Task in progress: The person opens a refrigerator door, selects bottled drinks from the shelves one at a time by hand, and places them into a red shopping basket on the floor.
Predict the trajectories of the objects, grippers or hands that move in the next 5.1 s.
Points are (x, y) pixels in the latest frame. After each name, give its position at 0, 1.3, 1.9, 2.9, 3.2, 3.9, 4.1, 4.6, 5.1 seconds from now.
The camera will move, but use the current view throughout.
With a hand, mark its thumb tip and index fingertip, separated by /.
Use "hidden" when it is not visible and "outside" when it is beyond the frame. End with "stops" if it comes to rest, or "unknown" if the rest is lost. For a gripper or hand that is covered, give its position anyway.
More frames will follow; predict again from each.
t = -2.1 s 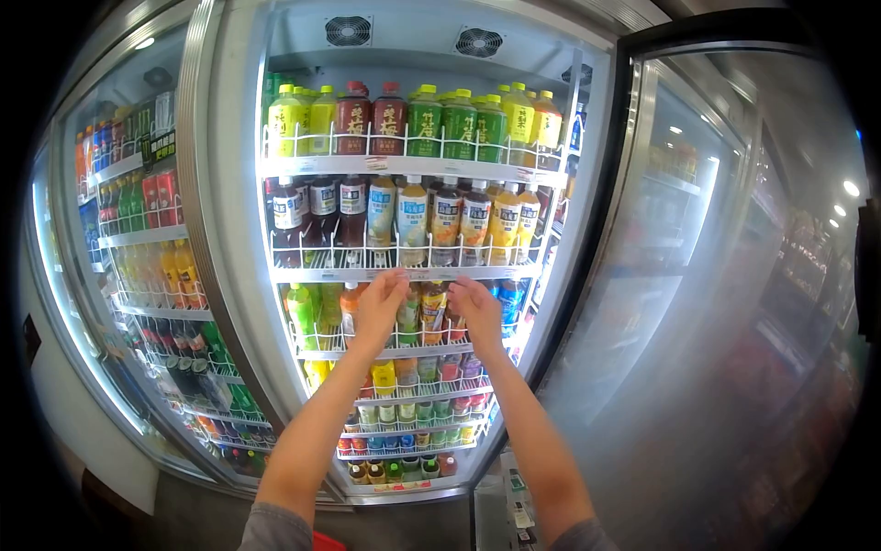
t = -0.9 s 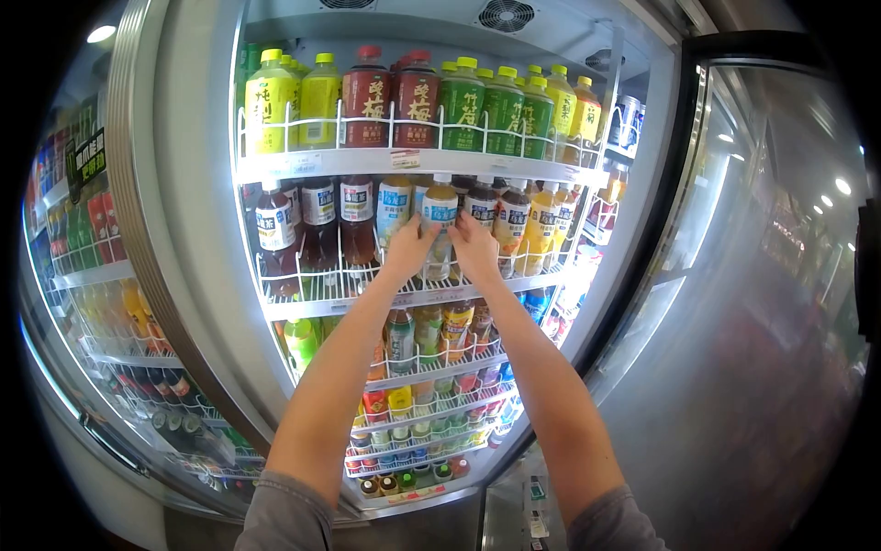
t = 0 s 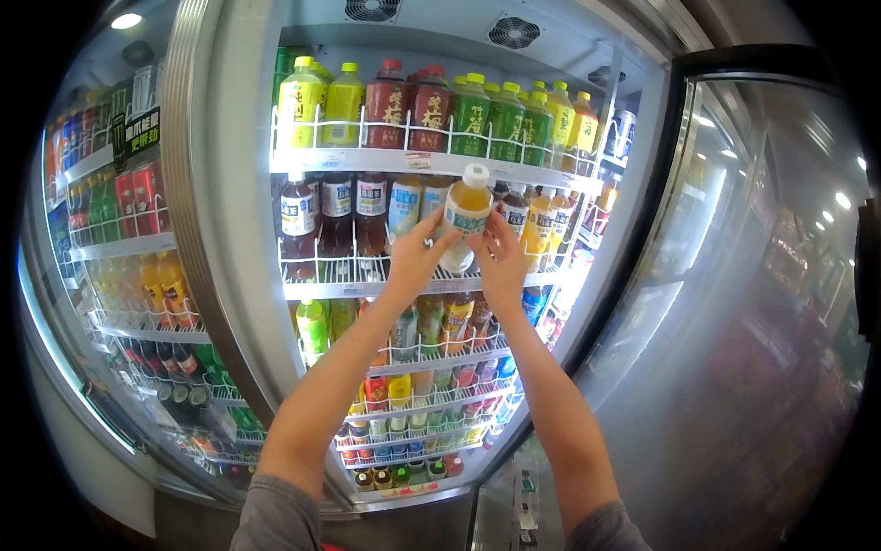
pale tea bottle with blue and white label: (464, 223) (360, 432) (238, 535) outside outside outside outside outside outside
left hand: (456, 237)/(441, 209) (367, 451)/(340, 414) (250, 547)/(230, 522) outside outside outside outside outside outside
right hand: (470, 238)/(488, 213) (379, 445)/(374, 396) (262, 542)/(250, 508) outside outside outside outside outside outside

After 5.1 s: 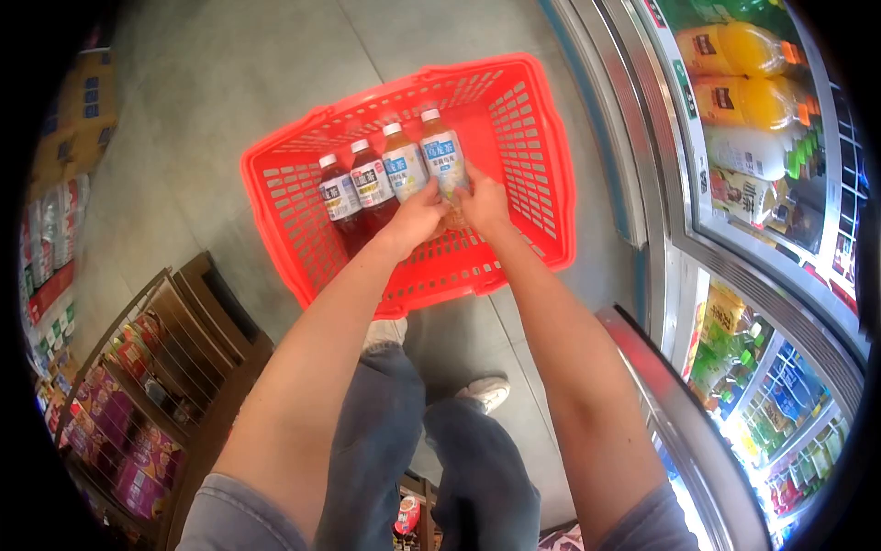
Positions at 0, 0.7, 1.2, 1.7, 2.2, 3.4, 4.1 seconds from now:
pale tea bottle with blue and white label: (445, 165) (399, 142) stops
left hand: (451, 203)/(441, 181) (374, 253)/(367, 195) unknown
right hand: (457, 194)/(468, 161) (457, 248)/(472, 202) unknown

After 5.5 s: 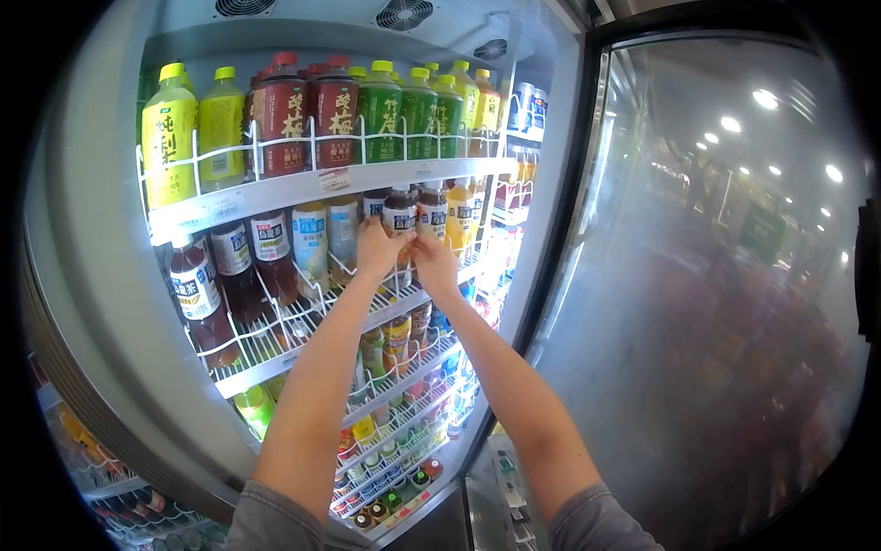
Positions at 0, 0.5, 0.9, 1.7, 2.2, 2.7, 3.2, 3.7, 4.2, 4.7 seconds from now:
dark tea bottle with white and orange label: (399, 225) (423, 225) (430, 242) (345, 480) outside hidden hidden outside outside outside
left hand: (411, 233)/(385, 229) (430, 250)/(404, 213) (446, 270)/(410, 227) (362, 524)/(307, 478) unknown
right hand: (416, 248)/(413, 238) (435, 256)/(439, 238) (438, 285)/(452, 251) (368, 520)/(377, 466) outside unknown

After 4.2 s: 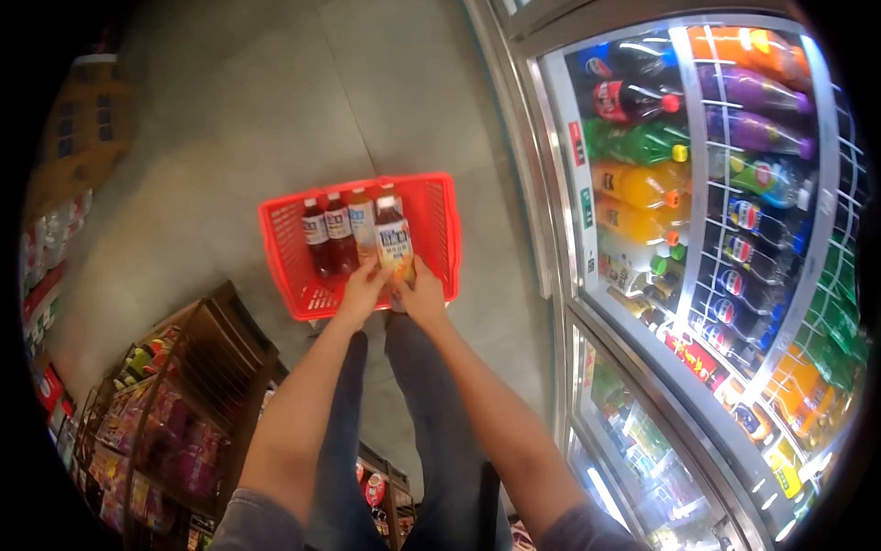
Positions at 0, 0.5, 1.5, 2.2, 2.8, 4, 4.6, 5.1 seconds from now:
glass refrigerator door: (647, 468) (647, 468) (647, 468) (647, 468) hidden outside hidden hidden
dark tea bottle with white and orange label: (395, 248) (416, 220) (415, 227) stops
left hand: (388, 270)/(384, 253) (409, 233)/(407, 224) (380, 440)/(389, 380) unknown
right hand: (397, 281)/(412, 256) (410, 240)/(426, 224) (534, 460)/(517, 401) unknown

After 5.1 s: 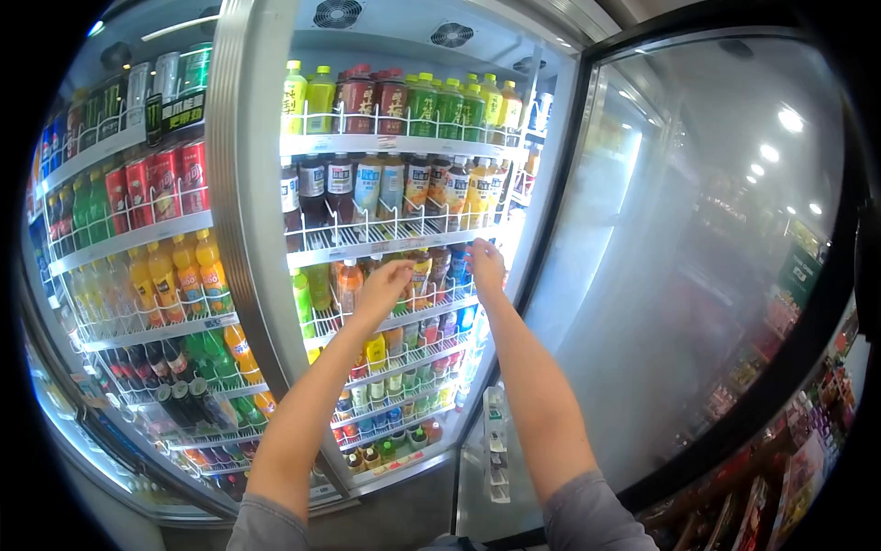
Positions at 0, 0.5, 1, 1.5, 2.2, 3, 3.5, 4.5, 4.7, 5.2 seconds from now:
dark tea bottle with white and orange label: (456, 191) (456, 191) (455, 186) (462, 183) (437, 221) (350, 253) (214, 380) outside outside outside
left hand: (408, 272)/(412, 266) (444, 203)/(437, 192) (460, 192)/(441, 186) (463, 197)/(454, 181) (432, 225)/(425, 209) (338, 291)/(329, 261) (212, 433)/(194, 401) outside outside outside
right hand: (476, 242)/(474, 241) (471, 213)/(476, 209) (457, 200)/(464, 193) (461, 202)/(470, 187) (433, 244)/(449, 221) (350, 287)/(358, 253) (221, 426)/(215, 378) outside outside outside

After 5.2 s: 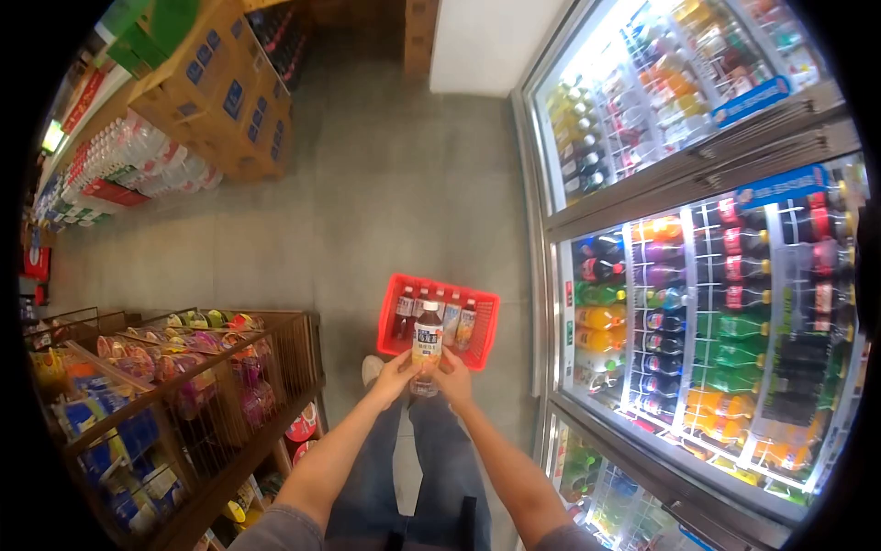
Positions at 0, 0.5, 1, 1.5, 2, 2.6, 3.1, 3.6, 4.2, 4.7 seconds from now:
dark tea bottle with white and orange label: (427, 347) (417, 332) (408, 320) (404, 318) (416, 318) stops
left hand: (420, 367)/(417, 352) (417, 342)/(409, 328) (407, 325)/(401, 316) (402, 332)/(394, 323) (408, 342)/(402, 331) (500, 405)/(505, 383) (749, 538)/(761, 514) unknown
right hand: (427, 366)/(439, 349) (415, 337)/(425, 327) (406, 320)/(413, 314) (405, 329)/(413, 318) (436, 349)/(448, 341) (556, 432)/(559, 408) unknown

